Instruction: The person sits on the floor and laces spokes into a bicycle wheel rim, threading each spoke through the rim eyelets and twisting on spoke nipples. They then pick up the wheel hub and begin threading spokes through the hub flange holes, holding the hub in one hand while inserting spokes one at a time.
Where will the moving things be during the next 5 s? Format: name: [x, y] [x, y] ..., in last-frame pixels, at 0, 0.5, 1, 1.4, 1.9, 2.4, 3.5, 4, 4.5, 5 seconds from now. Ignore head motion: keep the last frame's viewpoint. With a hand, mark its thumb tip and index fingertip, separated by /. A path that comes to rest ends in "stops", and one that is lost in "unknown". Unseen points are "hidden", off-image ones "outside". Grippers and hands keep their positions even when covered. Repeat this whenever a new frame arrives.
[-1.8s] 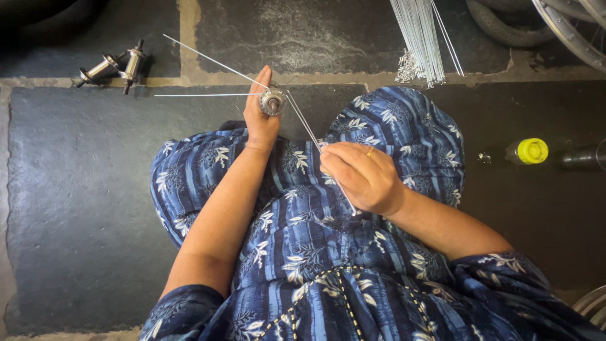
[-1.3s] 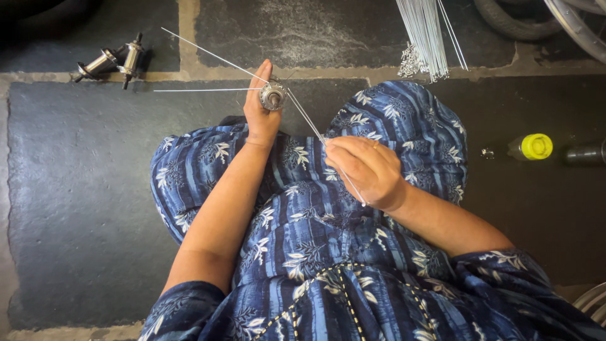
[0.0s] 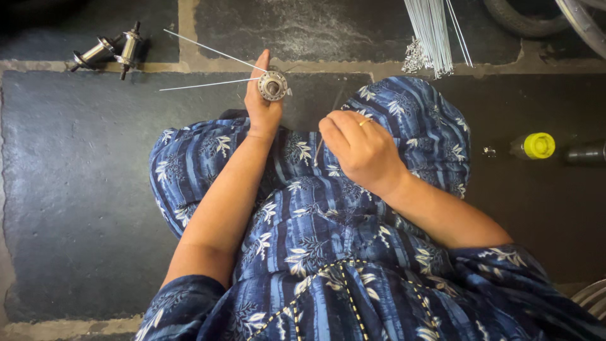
silver wheel hub with spokes: [272, 86] [260, 82] [248, 62] [266, 43] [283, 39] [289, 42] [242, 55] [175, 101] [198, 103] [266, 41]
pair of thin metal spokes: [325, 135] [324, 128] [343, 127] [497, 99] [513, 79] [509, 77] hidden hidden hidden hidden
pair of thin metal spokes: [458, 30] [458, 30] [458, 30] [458, 30] [458, 30] [458, 30] [458, 30] [430, 29] [439, 68] [528, 74]
left hand: [276, 85]/[263, 54] [279, 84]/[252, 54] [270, 66]/[243, 25] [277, 52]/outside [291, 50]/outside [296, 53]/outside [258, 82]/[241, 42] [179, 105]/[179, 97] [208, 104]/[210, 86] [300, 62]/outside
right hand: [331, 129]/[325, 118] [331, 129]/[321, 118] [341, 120]/[336, 108] [507, 98]/[539, 77] [497, 66]/[525, 56] [492, 60]/[517, 51] [382, 76]/[385, 65] [423, 68]/[422, 68] [415, 99]/[420, 87] [459, 95]/[464, 92]

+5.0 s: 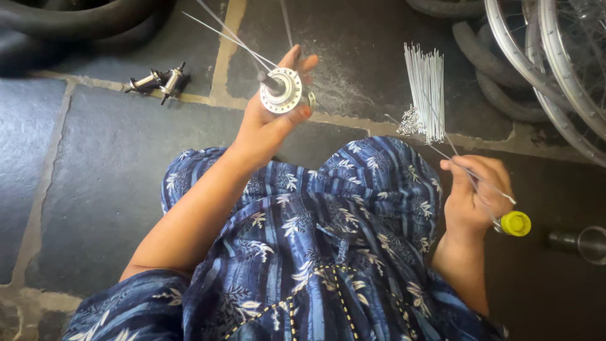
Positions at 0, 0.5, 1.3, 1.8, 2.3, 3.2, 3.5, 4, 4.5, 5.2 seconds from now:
silver wheel hub with spokes: [282, 91] [283, 96] [298, 110] [308, 119] [310, 123] stops
pair of thin metal spokes: [464, 169] [433, 170] [465, 221] [464, 215] [465, 216] [469, 214] [463, 235] [463, 225] [463, 213] [357, 123]
left hand: [308, 112]/[294, 52] [297, 113]/[287, 50] [294, 114]/[303, 65] [303, 122]/[316, 72] [303, 126]/[320, 77] [301, 131]/[317, 76] [304, 129]/[319, 76] [303, 129]/[319, 78] [300, 142]/[309, 78] [329, 148]/[307, 82]
right hand: [451, 160]/[456, 159] [425, 159]/[428, 158] [516, 245]/[541, 226] [463, 203]/[489, 200] [446, 200]/[468, 193] [436, 169]/[464, 169] [454, 208]/[481, 202] [433, 203]/[470, 189] [429, 191]/[465, 175] [356, 122]/[366, 98]

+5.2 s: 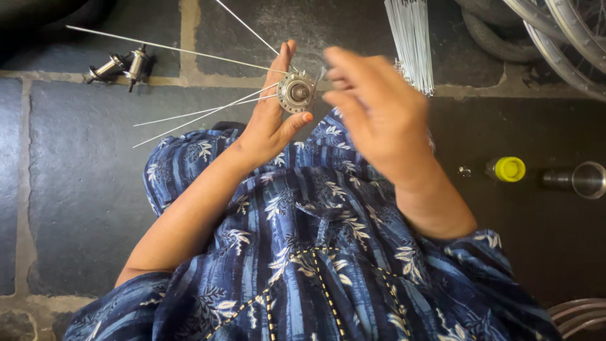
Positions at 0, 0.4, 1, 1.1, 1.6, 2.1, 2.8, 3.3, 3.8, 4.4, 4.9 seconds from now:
silver wheel hub with spokes: [296, 93] [275, 95] [225, 108] [224, 107] [240, 107] [270, 75] [274, 73] [281, 71] [276, 72] [289, 79] [296, 78]
pair of thin metal spokes: hidden hidden hidden hidden [423, 50] [443, 120] [399, 136] [406, 141] [424, 120] [452, 164] [459, 120]
left hand: [314, 117]/[282, 47] [291, 118]/[267, 53] [246, 126]/[214, 73] [246, 126]/[213, 74] [258, 126]/[230, 68] [293, 99]/[270, 49] [289, 91]/[271, 40] [297, 93]/[275, 37] [296, 98]/[276, 44] [306, 107]/[291, 54] [331, 138]/[289, 44]
right hand: [338, 84]/[345, 55] [414, 71]/[419, 61] [419, 86]/[420, 88] [424, 85]/[422, 89] [424, 82]/[429, 78] [440, 122]/[442, 112] [399, 133]/[395, 130] [393, 146]/[394, 140] [368, 137]/[372, 133] [375, 133]/[405, 130] [370, 110]/[395, 103]

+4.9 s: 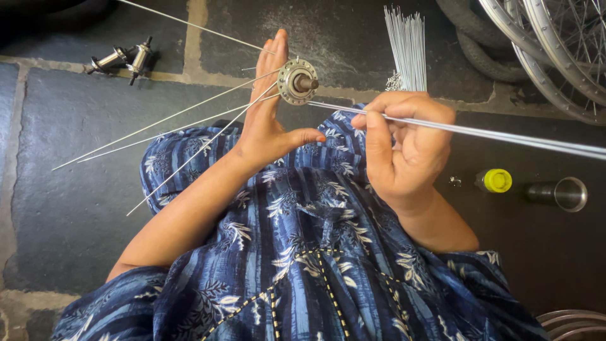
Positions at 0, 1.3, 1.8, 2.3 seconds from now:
silver wheel hub with spokes: [298, 82] [309, 86] [314, 88] [313, 91]
pair of thin metal spokes: [454, 129] [453, 116] [454, 70] [332, 91]
left hand: [329, 143]/[294, 49] [336, 153]/[293, 48] [336, 158]/[297, 50] [335, 159]/[299, 52]
right hand: [370, 116]/[394, 110] [362, 112]/[390, 95] [346, 99]/[366, 75] [340, 90]/[365, 55]

